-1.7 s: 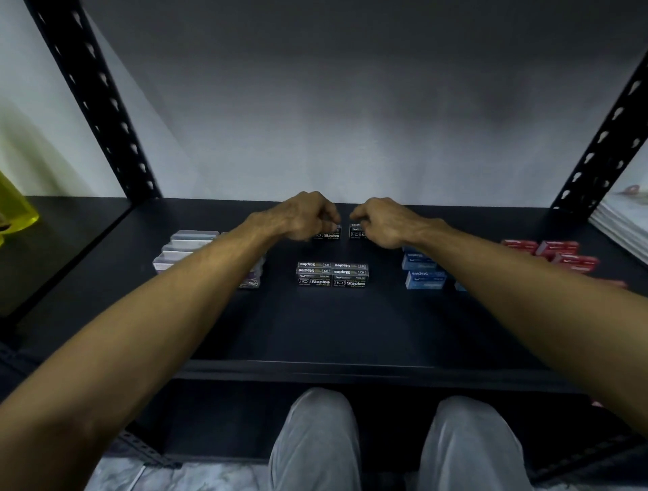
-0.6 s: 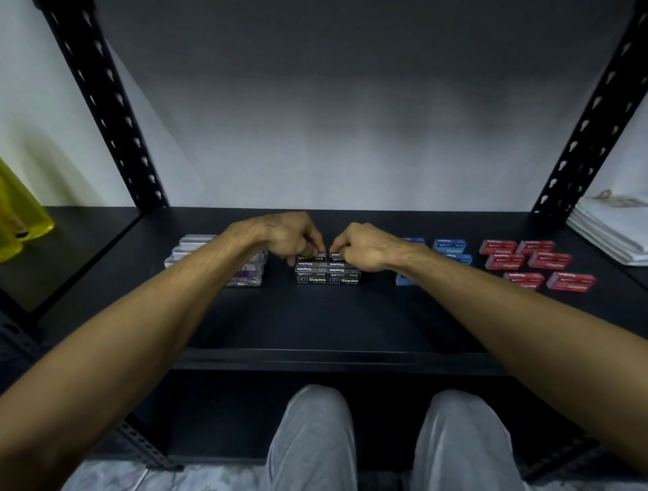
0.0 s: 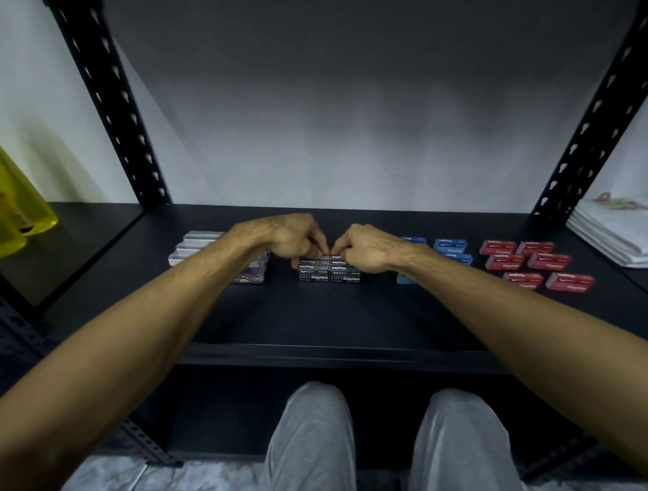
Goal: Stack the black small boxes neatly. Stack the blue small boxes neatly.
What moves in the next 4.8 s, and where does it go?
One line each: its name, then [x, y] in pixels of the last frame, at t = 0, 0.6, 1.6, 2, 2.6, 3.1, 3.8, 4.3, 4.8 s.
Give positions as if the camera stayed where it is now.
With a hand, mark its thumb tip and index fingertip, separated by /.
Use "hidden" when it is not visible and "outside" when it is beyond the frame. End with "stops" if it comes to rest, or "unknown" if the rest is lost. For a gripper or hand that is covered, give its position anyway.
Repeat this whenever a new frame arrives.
blue staples box: [406, 278] [406, 278] [420, 275] stops
blue staples box: [460, 259] [460, 259] [460, 259] [460, 259] [460, 259] [460, 259] [447, 263] [445, 268] [442, 266]
left hand: [319, 254]/[329, 257] [322, 251]/[331, 254] [420, 274]/[419, 264] [418, 273]/[419, 268] [421, 275]/[423, 271] [410, 236]/[410, 236] [420, 253]/[421, 256] [419, 259]/[419, 261] [433, 273]/[425, 260]
right hand: [352, 251]/[327, 256] [353, 250]/[332, 253] [468, 274]/[451, 261] [460, 275]/[444, 261] [453, 275]/[439, 265] [472, 241]/[456, 238] [455, 254]/[434, 250] [453, 258]/[430, 261] [448, 272]/[431, 258]

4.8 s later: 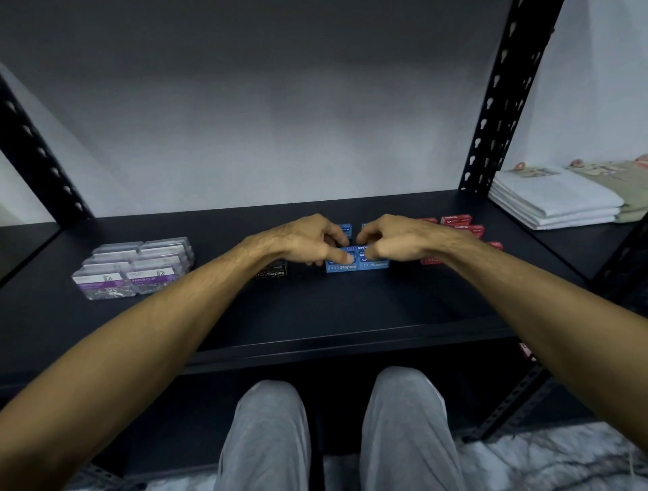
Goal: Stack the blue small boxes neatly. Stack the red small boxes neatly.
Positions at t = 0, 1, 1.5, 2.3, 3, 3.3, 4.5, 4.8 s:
blue staples box: [345, 230] [345, 230] [345, 230] [341, 229] [342, 242] stops
blue staples box: [364, 227] [364, 227] [364, 227] [371, 229] [364, 241] [364, 245] [373, 247] [373, 247]
left hand: [352, 258]/[348, 246] [348, 268]/[351, 255] [350, 270]/[352, 255] [344, 223]/[345, 226] [344, 240]/[346, 243] [340, 241]/[345, 247] [367, 202]/[370, 203] [429, 228]/[430, 223]
right hand: [367, 255]/[355, 243] [369, 265]/[356, 251] [368, 269]/[355, 250] [375, 217]/[361, 217] [368, 231]/[351, 235] [368, 235]/[351, 243] [391, 221]/[380, 220] [463, 228]/[445, 226]

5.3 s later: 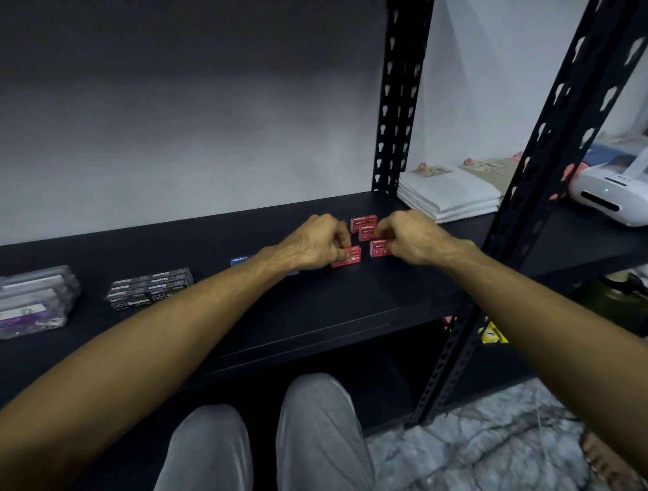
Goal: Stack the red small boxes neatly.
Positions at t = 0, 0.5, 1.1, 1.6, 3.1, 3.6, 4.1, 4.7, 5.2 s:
red staples box: [336, 242] [336, 242] [336, 242] [338, 241] [348, 247] stops
left hand: [348, 256]/[348, 251] [351, 255]/[351, 251] [333, 224]/[331, 225] [338, 231]/[339, 234] [352, 260]/[353, 240] [352, 260]/[352, 241] [355, 229]/[343, 214] [335, 222]/[335, 224] [336, 232]/[335, 234]
right hand: [388, 247]/[372, 238] [379, 249]/[362, 245] [376, 211]/[367, 212] [372, 221]/[358, 226] [372, 256]/[356, 241] [372, 258]/[357, 245] [371, 250]/[359, 222] [366, 209]/[352, 211] [366, 220]/[350, 227]

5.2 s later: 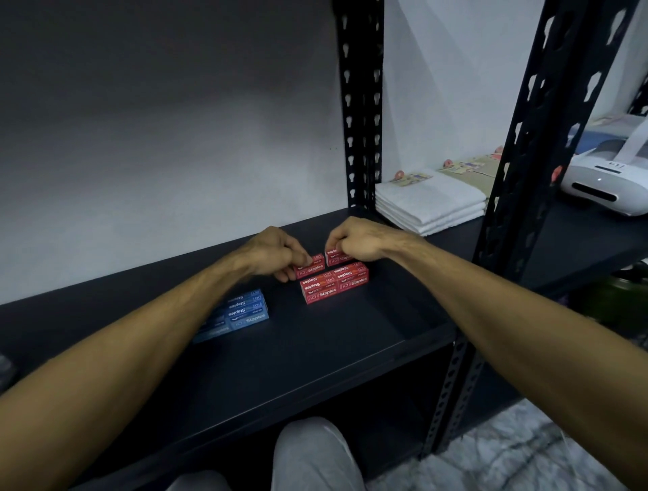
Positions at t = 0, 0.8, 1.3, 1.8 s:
left hand: [308, 261]/[308, 264] [315, 272]/[315, 277] stops
right hand: [340, 245]/[324, 254] [348, 255]/[329, 268] [348, 257]/[329, 270] [343, 258]/[326, 270]

